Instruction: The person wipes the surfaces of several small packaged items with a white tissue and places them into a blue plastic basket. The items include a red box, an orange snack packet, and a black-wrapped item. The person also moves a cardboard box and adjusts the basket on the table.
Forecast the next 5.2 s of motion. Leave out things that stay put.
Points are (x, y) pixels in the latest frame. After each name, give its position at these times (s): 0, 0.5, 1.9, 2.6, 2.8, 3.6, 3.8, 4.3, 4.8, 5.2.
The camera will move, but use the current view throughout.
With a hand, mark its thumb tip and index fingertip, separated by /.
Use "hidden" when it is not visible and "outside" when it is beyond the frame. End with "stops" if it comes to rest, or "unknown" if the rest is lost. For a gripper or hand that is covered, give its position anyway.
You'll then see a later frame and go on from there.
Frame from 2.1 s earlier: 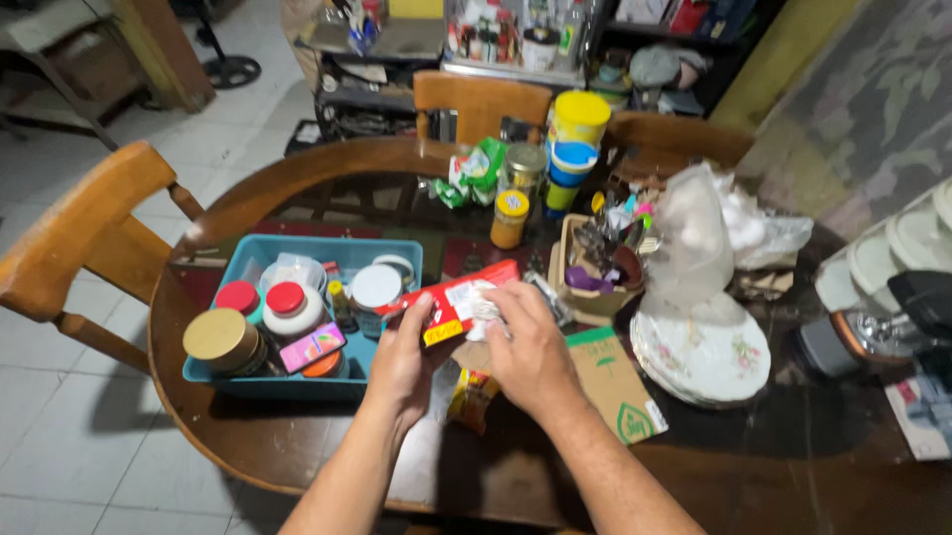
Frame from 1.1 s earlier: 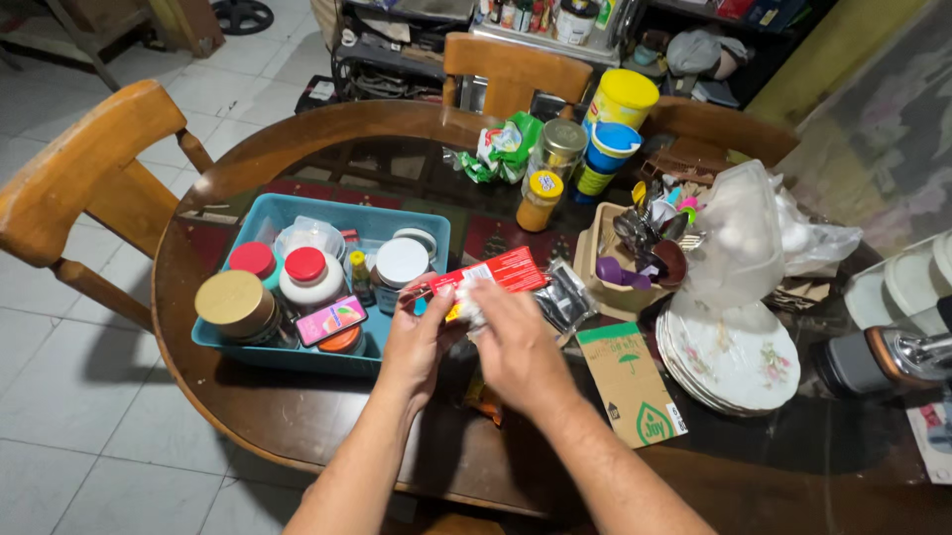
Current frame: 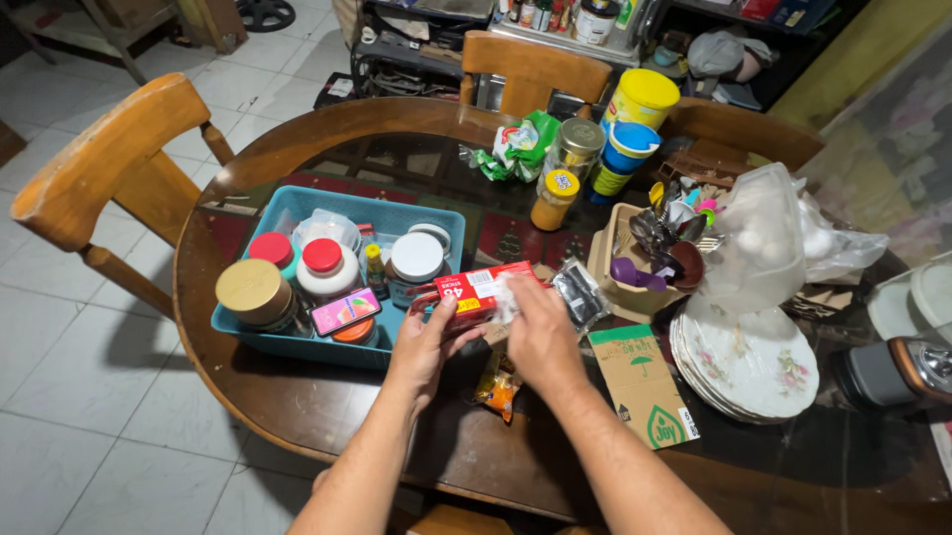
red Nescafe box: (473, 293) (477, 301) (499, 318) (495, 309) (501, 304) (518, 305) (519, 305) (510, 310) (520, 298) (519, 311)
white tissue: (506, 302) (517, 306) (534, 311) (572, 308) (547, 328) (557, 326) (592, 301) (512, 311) (502, 317) (549, 296)
left hand: (448, 298)/(452, 288) (455, 305)/(452, 295) (480, 328)/(469, 305) (476, 325)/(464, 300) (477, 319)/(468, 298) (503, 331)/(494, 300) (489, 323)/(489, 304) stops
right hand: (523, 314)/(510, 278) (530, 317)/(524, 284) (529, 314)/(541, 300) (573, 305)/(576, 308) (558, 311)/(544, 312) (568, 301)/(550, 314) (607, 285)/(594, 287) (527, 314)/(525, 298) (511, 329)/(515, 309) (555, 304)/(561, 290)

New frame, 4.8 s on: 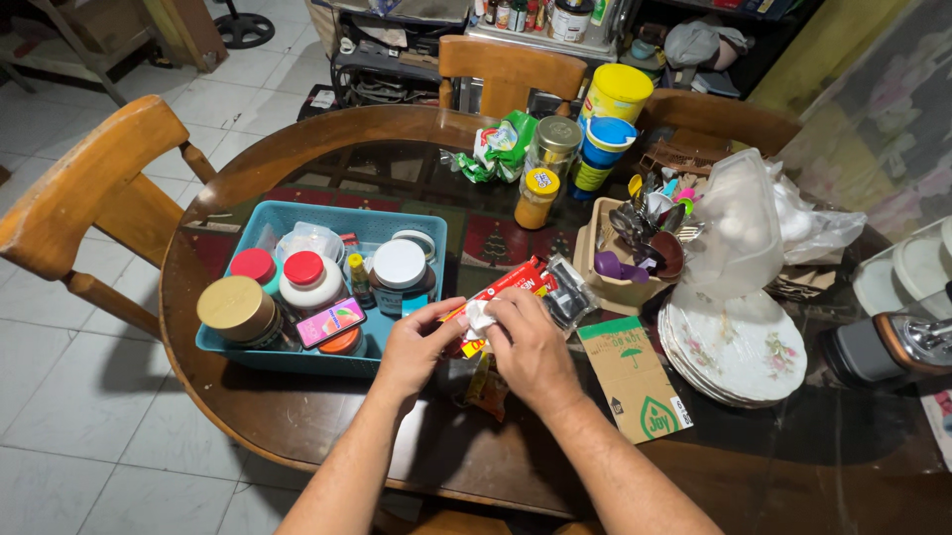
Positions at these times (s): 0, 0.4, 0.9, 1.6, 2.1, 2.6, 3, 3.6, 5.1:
red Nescafe box: (498, 297) (498, 311) (488, 310) (496, 295) (487, 306) (491, 301) (498, 301) (504, 301) (482, 324)
white tissue: (479, 317) (525, 293) (504, 293) (473, 315) (493, 304) (486, 312) (476, 316) (475, 312) (501, 295)
right hand: (489, 328)/(491, 308) (531, 301)/(536, 286) (511, 311)/(508, 296) (488, 342)/(480, 323) (505, 328)/(495, 308) (500, 337)/(488, 317) (492, 347)/(481, 324) (490, 341)/(476, 321) (514, 349)/(497, 298)

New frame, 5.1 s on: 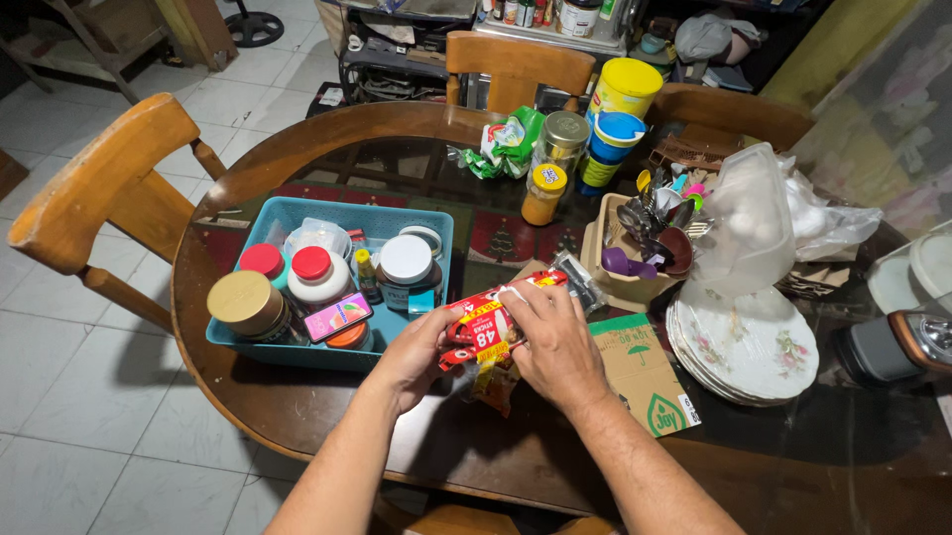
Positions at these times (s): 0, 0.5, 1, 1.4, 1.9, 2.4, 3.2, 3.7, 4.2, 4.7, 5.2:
red Nescafe box: (491, 320) (490, 299) (491, 302) (485, 304) (483, 303) (482, 305) (483, 306) (480, 305) (479, 307) (480, 312) (480, 318)
white tissue: (510, 291) (489, 309) (500, 305) (519, 299) (498, 308) (518, 300) (510, 302) (518, 300) stops
left hand: (458, 311)/(471, 318) (466, 320)/(458, 287) (469, 322)/(463, 291) (461, 324)/(455, 293) (454, 322)/(448, 293) (456, 323)/(450, 293) (456, 321)/(450, 296) (451, 319)/(447, 298) (448, 321)/(445, 297) (453, 327)/(448, 304) (457, 334)/(452, 305)
right hand: (524, 345)/(506, 293) (509, 353)/(488, 312) (522, 328)/(502, 301) (534, 324)/(518, 297) (517, 336)/(497, 304) (530, 328)/(514, 301) (524, 330)/(507, 304) (531, 329)/(515, 302) (534, 329)/(518, 305) (524, 336)/(506, 311) (534, 324)/(520, 301)

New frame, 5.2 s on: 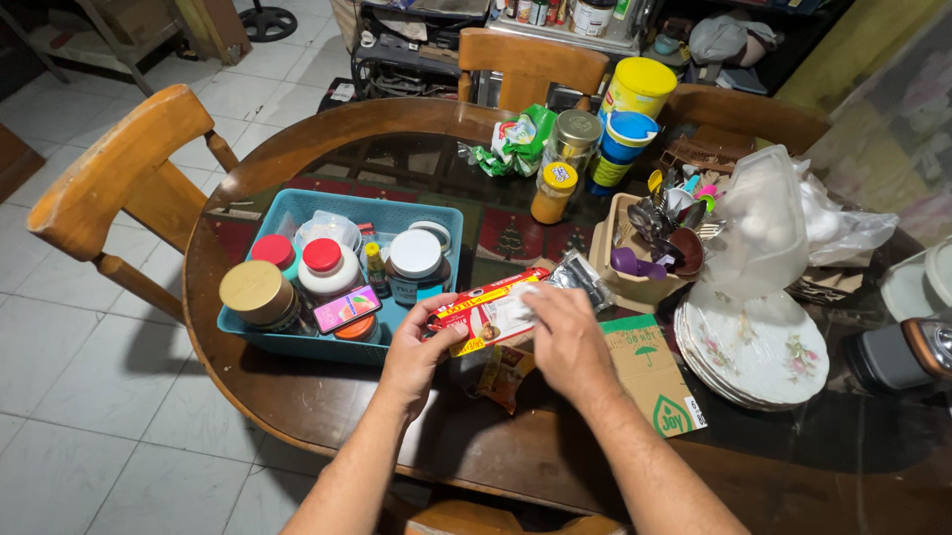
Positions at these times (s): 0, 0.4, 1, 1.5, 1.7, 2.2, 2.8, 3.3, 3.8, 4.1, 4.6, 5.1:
red Nescafe box: (486, 312) (487, 306) (497, 304) (474, 289) (497, 304) (504, 324) (492, 310) (459, 306) (427, 316) (439, 320) (467, 313) (472, 311)
white tissue: (524, 300) (516, 303) (487, 319) (546, 320) (535, 340) (531, 355) (525, 351) (531, 337) (489, 316) (496, 288) hidden hidden
left hand: (463, 328)/(458, 300) (457, 318)/(452, 300) (449, 314)/(464, 314) (448, 321)/(431, 289) (474, 340)/(453, 289) (483, 335)/(485, 317) (478, 332)/(473, 313) (447, 332)/(439, 313) (415, 343)/(408, 326) (424, 347)/(418, 325) (373, 325)/(339, 288) (359, 320)/(332, 294)
right hand: (540, 319)/(526, 296) (529, 329)/(513, 305) (503, 355)/(488, 322) (549, 317)/(556, 309) (544, 305)/(529, 314) (538, 311)/(526, 309) (536, 321)/(520, 325) (536, 344)/(536, 328) (504, 311)/(520, 298) (459, 299)/(456, 299) (492, 288)/(488, 287) (496, 288)/(493, 285)

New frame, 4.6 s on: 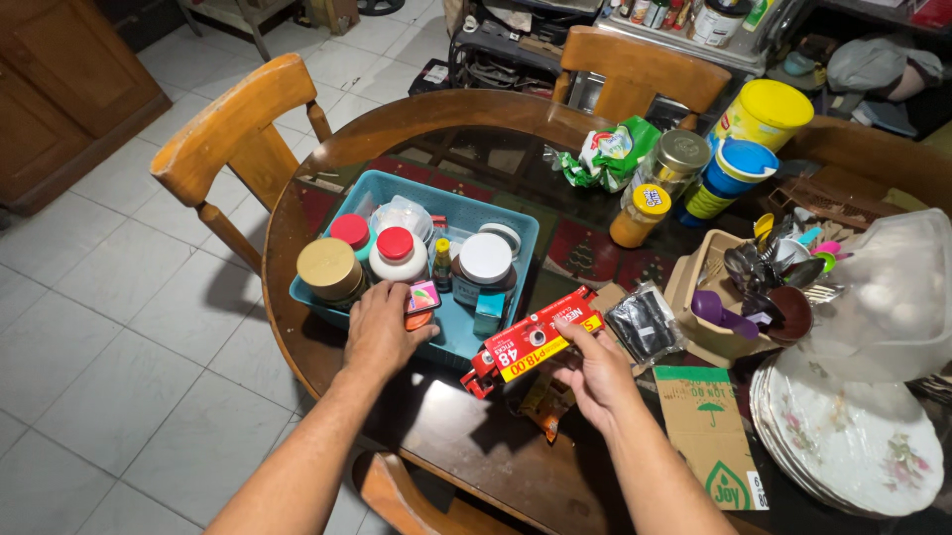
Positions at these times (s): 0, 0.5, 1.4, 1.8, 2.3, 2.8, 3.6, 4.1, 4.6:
red Nescafe box: (533, 342) (538, 339) (538, 339) (543, 341) (581, 341) (586, 338) (535, 302) (484, 300) (467, 313)
small pink box: (421, 297) (414, 293) (405, 298) (414, 295) (472, 342) (489, 335) hidden hidden hidden
left hand: (434, 332)/(408, 288) (421, 323)/(399, 291) (402, 323)/(388, 295) (410, 321)/(403, 282) (459, 345)/(471, 331) (487, 346)/(474, 307) (437, 302)/(445, 284) (459, 345)/(458, 292) (465, 353)/(467, 307)
right hand: (564, 322)/(559, 318) (569, 323)/(565, 317) (571, 325)/(568, 319) (575, 328)/(572, 323) (614, 327)/(608, 322) (619, 327)/(615, 321) (564, 298)/(574, 281) (489, 316)/(516, 282) (475, 344)/(485, 282)

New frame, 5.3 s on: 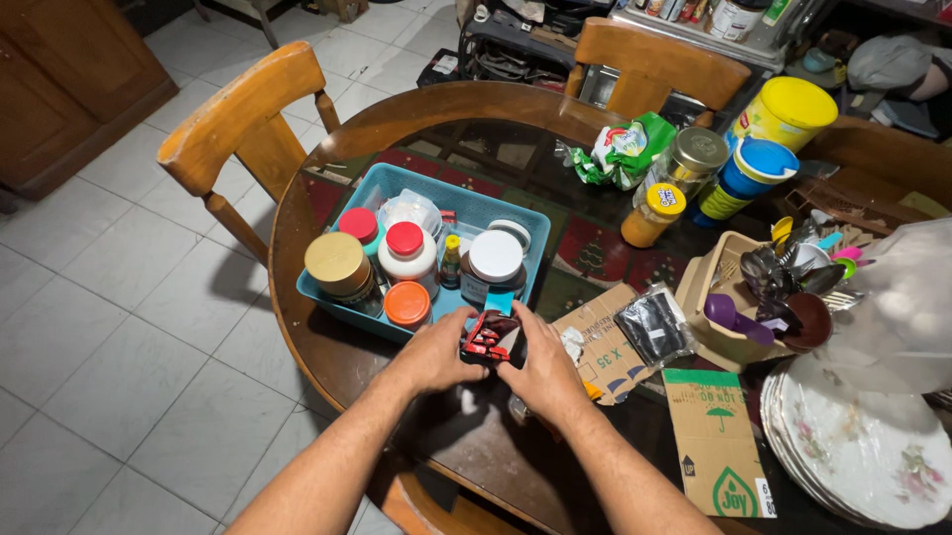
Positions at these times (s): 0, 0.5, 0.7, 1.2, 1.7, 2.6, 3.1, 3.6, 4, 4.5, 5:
red Nescafe box: (491, 336) (487, 341) (490, 339) (506, 252) stops
blue plastic basket: (425, 260) (425, 260) (425, 260) (428, 263) (423, 253) (426, 243) (419, 234) stops
jar with orange lid: (406, 303) (406, 303) (406, 303) (406, 303) (406, 303) (406, 303) (406, 303) (422, 277) stops
jar with gold lid: (336, 262) (336, 262) (336, 262) (336, 262) (336, 262) (336, 262) (354, 261) stops
left hand: (481, 375)/(472, 310) (474, 373)/(472, 330) (463, 369)/(466, 319) (386, 324)/(379, 293) (395, 323)/(379, 317) (439, 310)/(433, 301) (396, 279)/(344, 227) (387, 296)/(355, 238) stops
right hand: (502, 364)/(516, 302) (490, 369)/(497, 306) (495, 372)/(513, 301) (496, 375)/(515, 314) (519, 344)/(526, 288) (522, 299)/(520, 299) (445, 303)/(459, 290) (410, 296)/(441, 271) (399, 296)/(435, 275) (440, 245)/(447, 217) (405, 248)/(378, 207)

